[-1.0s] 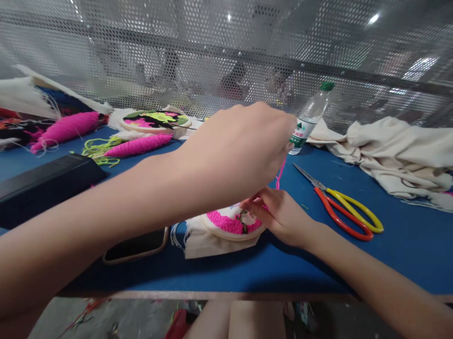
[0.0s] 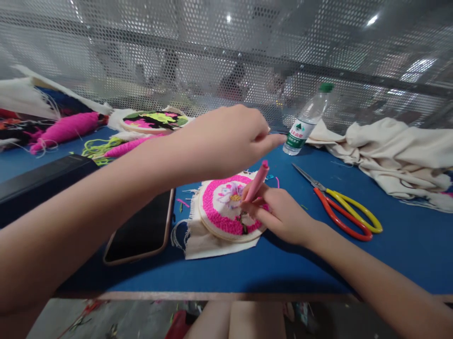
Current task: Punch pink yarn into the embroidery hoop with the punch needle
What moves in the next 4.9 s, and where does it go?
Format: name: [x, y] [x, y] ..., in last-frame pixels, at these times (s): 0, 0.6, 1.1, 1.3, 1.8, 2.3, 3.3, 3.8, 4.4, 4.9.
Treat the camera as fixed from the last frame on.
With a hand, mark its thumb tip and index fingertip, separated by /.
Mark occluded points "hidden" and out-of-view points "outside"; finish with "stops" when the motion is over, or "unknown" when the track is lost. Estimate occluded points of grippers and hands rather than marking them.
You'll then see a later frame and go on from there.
embroidery hoop with pink floral fabric: [232, 205] [235, 204] [229, 197] [233, 194] stops
pink punch needle with yarn: [256, 184] [259, 194] [268, 193] [272, 201] [252, 227] [280, 188] [278, 183] [265, 204] [270, 184] [278, 180]
left hand: [281, 142]/[248, 161] [225, 185]/[205, 189] [222, 167]/[219, 173] [221, 172]/[218, 172] [222, 177]/[220, 172] [223, 176]/[216, 175] stops
right hand: [242, 204]/[244, 205] [243, 212]/[243, 217] [241, 210]/[241, 208] [242, 212]/[242, 213] [235, 221]/[235, 221] [250, 202]/[249, 205] [249, 197]/[251, 205] [238, 212]/[240, 215] [250, 192]/[248, 201] [257, 189]/[254, 196]

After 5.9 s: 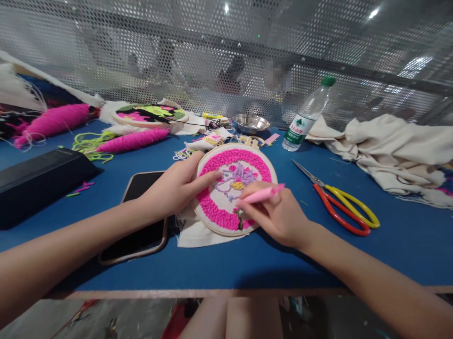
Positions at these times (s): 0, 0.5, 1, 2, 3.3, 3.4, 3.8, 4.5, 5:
pink punch needle with yarn: [259, 196] [284, 176] [252, 205] [255, 200] [285, 175] [287, 173] [257, 205] [287, 177] [285, 176]
right hand: [240, 203]/[241, 206] [260, 185]/[255, 191] [237, 204]/[243, 210] [239, 203]/[242, 206] [257, 187]/[255, 191] [259, 186]/[256, 190] [242, 204]/[244, 206] [256, 189]/[254, 192] [257, 189]/[254, 191]

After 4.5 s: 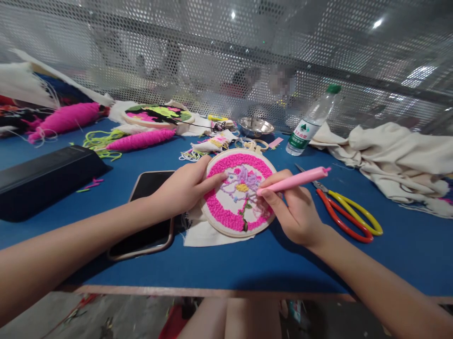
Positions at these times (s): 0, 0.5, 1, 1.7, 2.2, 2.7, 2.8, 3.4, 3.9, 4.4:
embroidery hoop with pink floral fabric: [241, 193] [240, 193] [241, 193] [239, 193] [234, 202] [228, 214] [232, 205] [235, 203] [235, 209] [235, 209]
pink punch needle with yarn: [293, 181] [291, 180] [293, 184] [278, 177] [265, 180] [258, 181] [263, 177] [269, 176] [268, 179] [268, 180]
left hand: [230, 175]/[217, 178] [230, 175]/[218, 178] [230, 175]/[218, 178] [229, 175]/[214, 181] [226, 178]/[222, 161] [228, 173]/[225, 190] [229, 174]/[223, 189] [224, 180]/[217, 182] [212, 161]/[207, 125] [208, 168]/[217, 142]
right hand: [262, 192]/[259, 194] [263, 191]/[259, 194] [264, 195]/[259, 196] [254, 192]/[255, 189] [248, 196]/[248, 191] [247, 200]/[250, 190] [251, 194]/[252, 185] [256, 187]/[253, 189] [255, 189]/[251, 192] [254, 190]/[250, 193]

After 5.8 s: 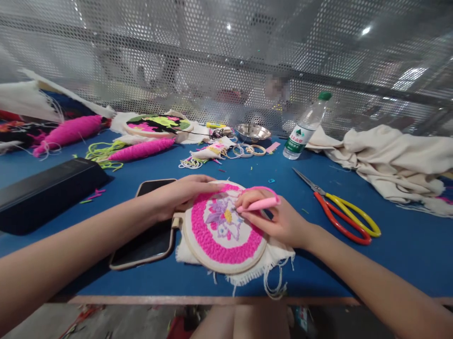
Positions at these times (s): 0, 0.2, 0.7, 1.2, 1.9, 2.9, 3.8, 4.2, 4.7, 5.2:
embroidery hoop with pink floral fabric: [226, 224] [228, 211] stops
pink punch needle with yarn: [260, 204] [265, 205] [296, 202] [294, 192] [295, 199] [267, 207] [296, 204] [277, 201] [271, 211] [263, 188]
left hand: [228, 187]/[226, 187] [232, 190]/[228, 181] [228, 187]/[222, 175] [229, 187]/[223, 176] [228, 186]/[223, 175] [229, 188]/[226, 172] [228, 187]/[222, 177] [228, 187]/[220, 182] stops
right hand: [245, 215]/[243, 214] [249, 210]/[242, 204] [261, 207]/[257, 198] [261, 204]/[260, 192] [258, 204]/[254, 201] [242, 206]/[241, 204] [258, 207]/[259, 205] [247, 202]/[251, 209] [244, 208]/[246, 210] [243, 197]/[244, 198]

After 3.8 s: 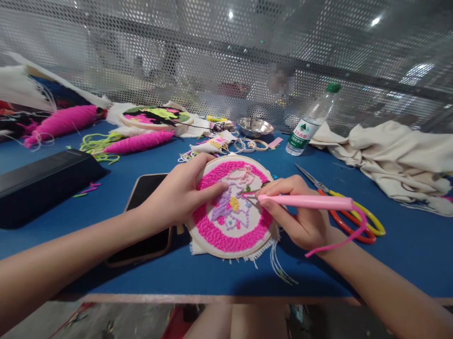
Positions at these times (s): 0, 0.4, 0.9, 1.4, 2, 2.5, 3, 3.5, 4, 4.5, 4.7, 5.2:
pink punch needle with yarn: [304, 202] [283, 198] [276, 209] [268, 184] [291, 190] [308, 191] [309, 195] [299, 201] [269, 199] [301, 202] [305, 203] [307, 198]
right hand: [263, 204]/[264, 202] [251, 199]/[255, 206] [247, 205]/[249, 207] [246, 193]/[247, 194] [262, 194]/[263, 196] [275, 193]/[278, 192] [273, 196]/[278, 196] [262, 200]/[272, 206] [246, 203]/[248, 205] [265, 199]/[272, 206] [268, 197]/[276, 205] [269, 195]/[278, 205]

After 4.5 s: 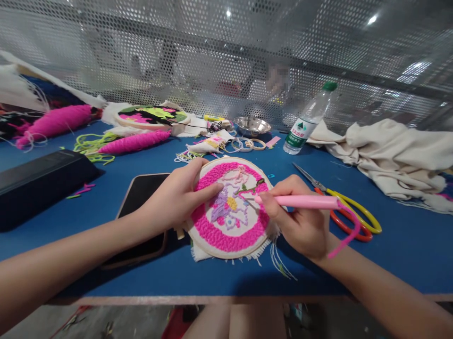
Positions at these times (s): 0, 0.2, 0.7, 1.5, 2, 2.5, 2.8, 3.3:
pink punch needle with yarn: [296, 202] [300, 202] [301, 197] [270, 207] [305, 191] [303, 191] [269, 199] [286, 187]
right hand: [261, 198]/[267, 205] [263, 196]/[272, 205] [264, 194]/[273, 205] [247, 203]/[255, 210] [272, 191]/[277, 200] [270, 191]/[276, 202] [248, 200]/[254, 207] [255, 193]/[261, 198]

